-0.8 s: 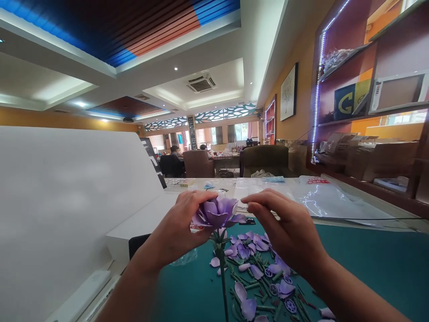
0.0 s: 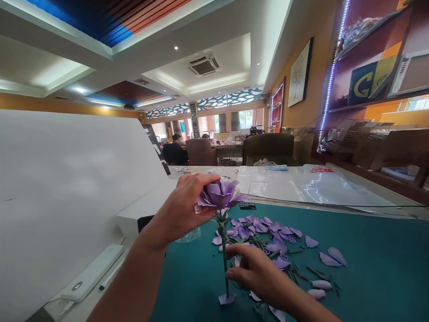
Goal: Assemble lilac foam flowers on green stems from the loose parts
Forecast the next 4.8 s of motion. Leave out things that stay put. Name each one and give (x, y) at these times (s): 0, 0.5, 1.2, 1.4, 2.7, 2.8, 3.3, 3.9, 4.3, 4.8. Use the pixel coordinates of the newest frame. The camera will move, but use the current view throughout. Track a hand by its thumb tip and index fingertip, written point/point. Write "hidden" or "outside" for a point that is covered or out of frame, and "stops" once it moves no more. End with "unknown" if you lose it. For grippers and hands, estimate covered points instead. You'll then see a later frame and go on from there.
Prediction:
lilac flower with bud on green stem: (222, 224) (225, 225) (239, 211) (251, 206) (262, 211) (260, 211) (255, 208) (246, 205) stops
left hand: (216, 207)/(220, 180) (220, 206)/(226, 182) (226, 209)/(217, 153) (217, 195)/(207, 165) (266, 231)/(268, 243) (264, 231)/(266, 242) (261, 226)/(262, 237) (254, 220)/(257, 231) (251, 216)/(254, 223) (242, 207)/(239, 206)
right hand: (229, 271)/(224, 259) (224, 265)/(221, 274) (235, 259)/(229, 259) (245, 251)/(237, 251) (262, 210)/(265, 182) (259, 208)/(262, 182) (260, 204)/(267, 192) (264, 206)/(268, 196) (242, 251)/(243, 260) (243, 253)/(243, 263)

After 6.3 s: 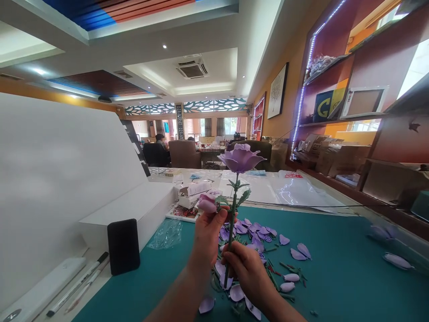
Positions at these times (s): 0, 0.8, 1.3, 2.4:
lilac flower with bud on green stem: (234, 206) (232, 208) (233, 205) (252, 197)
left hand: (227, 209)/(227, 209) (233, 214)/(236, 214) (229, 211)/(238, 213) (224, 205)/(228, 208)
right hand: (226, 253)/(226, 265) (227, 253)/(224, 260) (230, 250)/(225, 251) (248, 245)/(246, 246)

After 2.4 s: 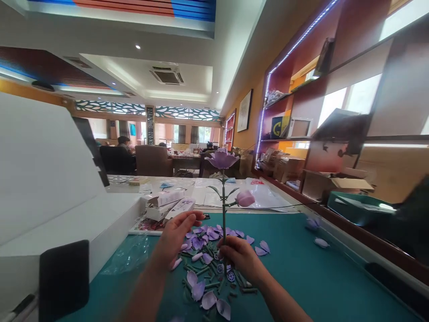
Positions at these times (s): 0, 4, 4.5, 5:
lilac flower with bud on green stem: (224, 204) (344, 244) (320, 244) (320, 244)
right hand: (220, 249)/(218, 251) (409, 307)/(419, 311) unknown

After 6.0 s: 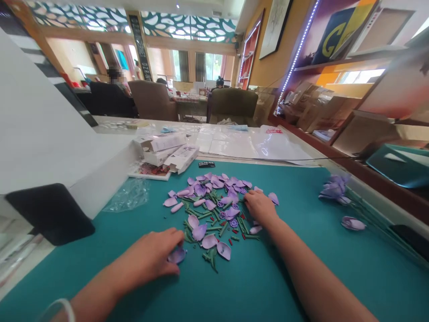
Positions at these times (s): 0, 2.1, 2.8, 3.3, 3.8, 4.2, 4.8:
loose lilac petal: (177, 256) (185, 247) stops
short green stem connector with red pin: hidden hidden (263, 213) (258, 214) (201, 212) (196, 216) (196, 217)
left hand: (176, 267)/(178, 257) (187, 214)/(192, 208) (191, 207)/(192, 212) (193, 215)/(193, 217) (195, 216)/(195, 215) (197, 220)/(197, 221) (197, 221)/(196, 223)

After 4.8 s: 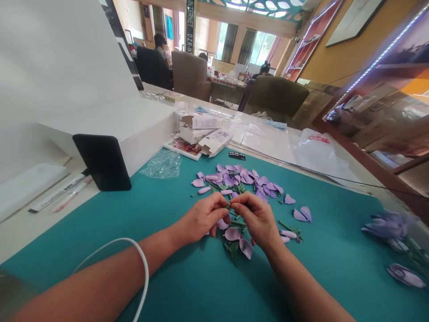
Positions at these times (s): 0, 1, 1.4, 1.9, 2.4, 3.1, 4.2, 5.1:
short green stem connector with red pin: (229, 206) (227, 205) (227, 206) (227, 204) (224, 193) (226, 200) (229, 205) (227, 205)
green stem segment: hidden hidden hidden hidden (281, 222) (257, 205) (244, 198) (240, 200)
left hand: (230, 211)/(227, 212) (228, 209)/(222, 213) (227, 211)/(223, 215) (227, 208)/(224, 210) (226, 198)/(225, 196) (230, 208)/(228, 204) (233, 208)/(228, 206) (228, 207)/(227, 210)
right hand: (232, 205)/(231, 207) (230, 204)/(229, 210) (231, 206)/(229, 210) (233, 203)/(229, 204) (287, 217)/(280, 218) (258, 207)/(255, 201) (242, 203)/(243, 204) (238, 200)/(241, 199)

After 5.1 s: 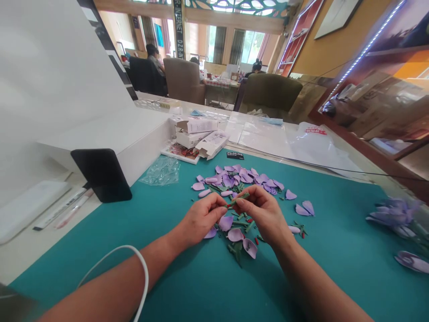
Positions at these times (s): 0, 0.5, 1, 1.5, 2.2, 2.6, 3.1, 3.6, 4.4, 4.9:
green stem segment: (238, 200) (240, 203) (239, 202) (236, 203) (235, 205) (229, 206) (230, 205) (227, 197) (228, 199) (230, 203)
left hand: (227, 209)/(226, 211) (227, 208)/(227, 213) (225, 207)/(223, 213) (224, 209)/(223, 215) (227, 211)/(225, 216) (226, 213)/(222, 222) (227, 212)/(225, 220) (222, 202)/(221, 209) (230, 205)/(229, 210) (230, 210)/(231, 209)
right hand: (236, 201)/(239, 200) (236, 201)/(237, 205) (235, 200)/(234, 204) (233, 201)/(232, 205) (232, 200)/(237, 213) (229, 204)/(232, 215) (230, 205)/(232, 214) (266, 189)/(262, 194) (280, 214)/(274, 216) (273, 215)/(271, 218)

